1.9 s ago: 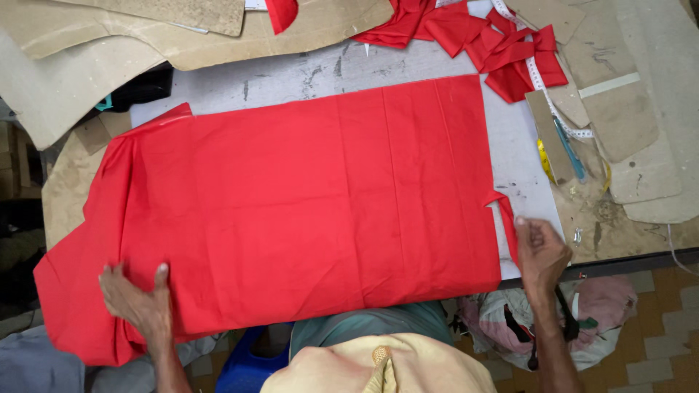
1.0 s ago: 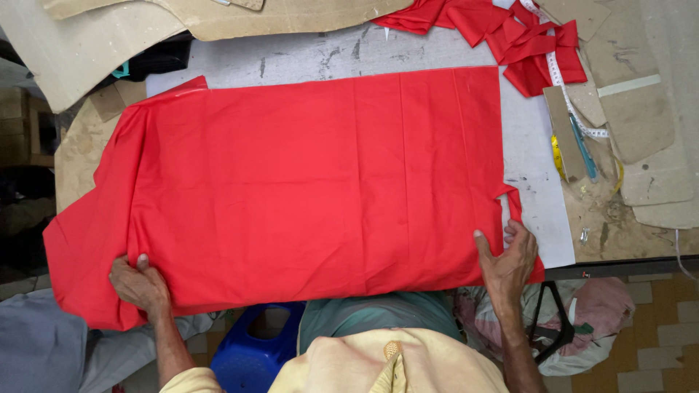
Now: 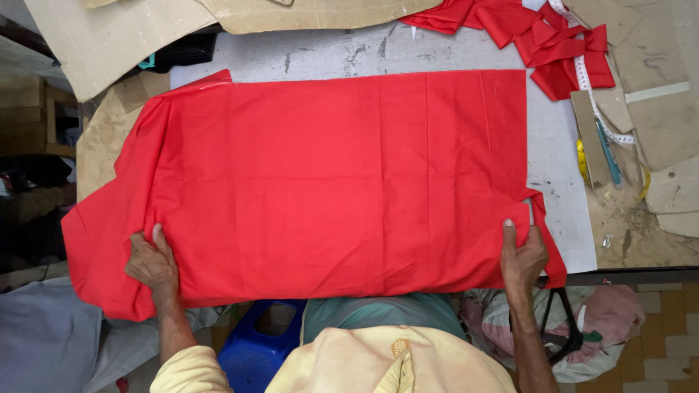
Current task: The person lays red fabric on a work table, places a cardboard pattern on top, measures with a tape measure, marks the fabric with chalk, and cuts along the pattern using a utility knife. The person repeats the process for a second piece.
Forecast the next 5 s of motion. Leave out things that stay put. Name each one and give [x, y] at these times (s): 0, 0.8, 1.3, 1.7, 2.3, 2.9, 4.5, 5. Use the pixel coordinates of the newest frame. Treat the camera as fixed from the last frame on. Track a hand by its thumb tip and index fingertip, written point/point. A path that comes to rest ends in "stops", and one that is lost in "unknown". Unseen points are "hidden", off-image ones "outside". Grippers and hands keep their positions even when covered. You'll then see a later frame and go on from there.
large red fabric: [312, 191] [302, 213] [312, 207] [278, 204] stops
cardboard sleeve pattern: [682, 224] [682, 224] [682, 224] [682, 224] hidden hidden outside hidden
left hand: [156, 228]/[146, 241] [157, 247]/[138, 255] [451, 208]/[447, 176] [452, 221]/[454, 195] [382, 189]/[373, 169] [248, 127]/[224, 101] [544, 202]/[537, 174] [558, 202]/[546, 165]
right hand: [510, 224]/[517, 240] [507, 259]/[520, 263] [603, 235]/[613, 217] [496, 211]/[491, 201] [474, 170]/[473, 160] [479, 185]/[505, 153] outside unknown

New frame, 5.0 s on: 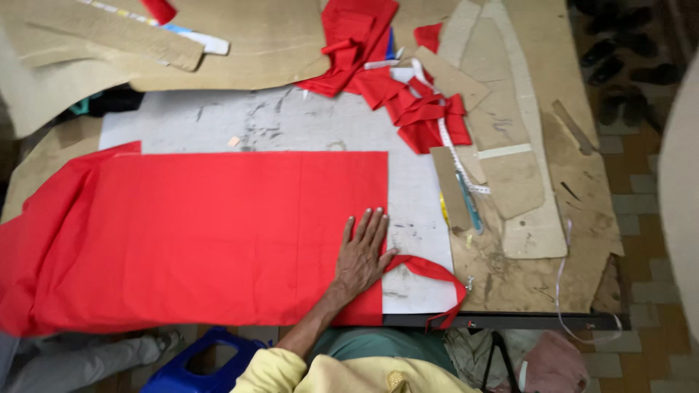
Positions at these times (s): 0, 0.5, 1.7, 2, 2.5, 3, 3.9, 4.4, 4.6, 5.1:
cardboard sleeve pattern: hidden hidden [199, 219] [205, 219] [190, 213] [198, 211] [211, 213] [234, 198] [228, 200] [213, 195]
teal utility knife: [470, 203] [470, 203] [470, 203] [470, 203] [470, 203] [470, 203] [443, 189] [458, 198] [431, 200] [355, 205]
left hand: [394, 251]/[381, 218] [184, 266]/[221, 210] [145, 252]/[135, 243] [121, 257]/[122, 255] [109, 249]/[91, 249] [114, 244]/[98, 246] [125, 247]/[116, 252] [128, 233]/[123, 246] [123, 233]/[119, 247] [127, 217]/[108, 196]

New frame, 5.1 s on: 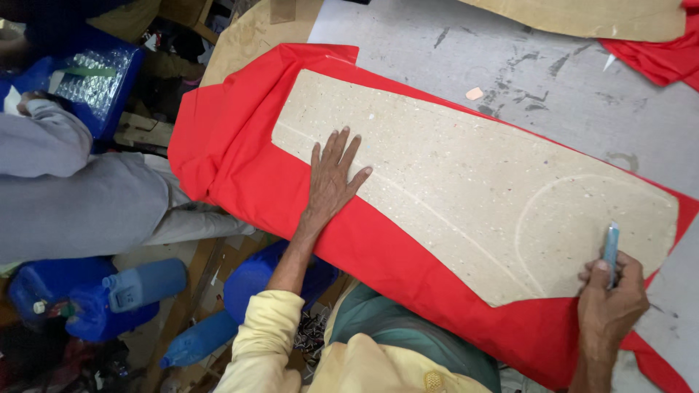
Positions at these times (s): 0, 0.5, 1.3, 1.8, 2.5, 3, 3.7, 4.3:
cardboard sleeve pattern: [475, 186] [450, 189] stops
teal utility knife: [611, 253] [514, 186] [380, 92] [388, 105] [553, 140] outside [681, 316] outside
long thin red fabric strip: hidden hidden hidden hidden hidden hidden [439, 109] [267, 38]
left hand: [368, 168]/[356, 135] [280, 67]/[280, 47] [332, 131]/[320, 107] [339, 138]/[330, 114] [347, 142]/[339, 116] [348, 143]/[339, 118] [441, 102]/[440, 103] [317, 116]/[291, 98]
right hand: [601, 265]/[603, 263] [609, 263]/[611, 256] [347, 87]/[330, 76] [347, 102]/[338, 87] [513, 138]/[505, 126] outside [674, 313]/[689, 306] outside

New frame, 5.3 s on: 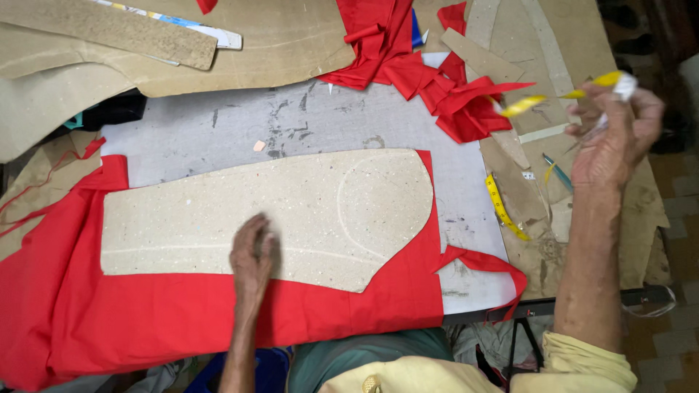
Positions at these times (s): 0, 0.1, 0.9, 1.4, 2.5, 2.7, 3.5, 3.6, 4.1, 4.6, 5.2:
yellow and white tape measure: [557, 98] [531, 163] [338, 250] [330, 207] [303, 207] stops
left hand: [277, 235]/[272, 222] [337, 241]/[332, 218] [233, 253]/[231, 249] [182, 224]/[172, 224] [160, 226]/[151, 230] [161, 226]/[151, 230] [165, 225]/[151, 227] stops
right hand: [586, 102]/[607, 91] [544, 117]/[573, 89] [420, 246]/[420, 242] [440, 197]/[444, 193] [438, 190]/[437, 185] [437, 188]/[434, 185] stops

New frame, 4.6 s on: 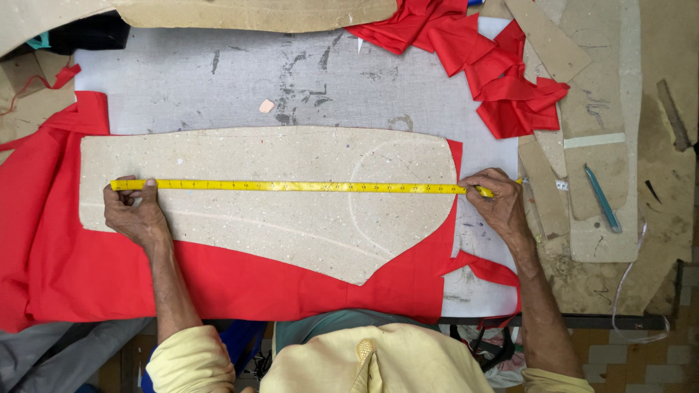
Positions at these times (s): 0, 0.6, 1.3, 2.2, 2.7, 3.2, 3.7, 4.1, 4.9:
yellow and white tape measure: [311, 187] [311, 186] [311, 184] [316, 179] [311, 164] [299, 157] [294, 155] [284, 156] [303, 163]
pale pink tailor's chalk: [266, 106] [266, 106] [266, 106] [266, 106] [266, 106] [266, 106] [222, 101] [144, 173] [234, 50]
left hand: [154, 182]/[137, 183] [154, 180]/[137, 182] [156, 181]/[138, 183] [155, 188]/[112, 193] [147, 192]/[143, 191] [138, 196]/[128, 196] [143, 195]/[132, 195] [143, 198]/[132, 195] [136, 189]/[128, 187]
right hand: [471, 189]/[464, 180] [470, 189]/[464, 180] [473, 189]/[467, 180] [465, 182]/[461, 175] [295, 119]/[278, 103] [248, 106]/[239, 95] [189, 123]/[184, 114] [113, 184]/[90, 191] [212, 91]/[200, 61]

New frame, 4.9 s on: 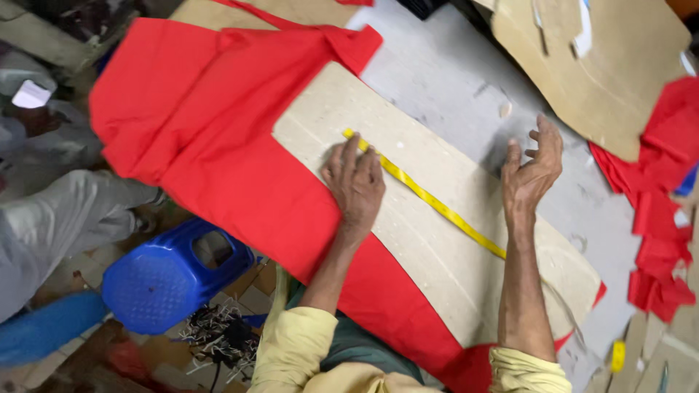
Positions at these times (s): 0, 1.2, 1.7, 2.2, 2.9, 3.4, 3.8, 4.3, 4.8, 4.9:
teal utility knife: hidden outside [617, 370] [609, 324] [560, 385] outside [551, 351] [477, 284] [398, 211] [334, 177]
yellow and white tape measure: [453, 216] [695, 316] [631, 283] stops
short red fabric scrap: hidden hidden hidden hidden [557, 313] [557, 313] outside hidden hidden hidden
left hand: [378, 156]/[372, 149] outside [560, 344]/[589, 324] [556, 354]/[584, 323] [548, 347]/[575, 323] [542, 347]/[574, 325] [537, 342]/[566, 322] [514, 289]/[530, 271] [286, 132]/[304, 124] [283, 134]/[301, 127]
right hand: [515, 145]/[536, 123] outside [625, 383]/[619, 370] [607, 327]/[620, 313] [539, 387]/[558, 375] outside/[612, 385] outside [588, 387]/[598, 381] [397, 219]/[391, 198] [332, 186]/[321, 161]

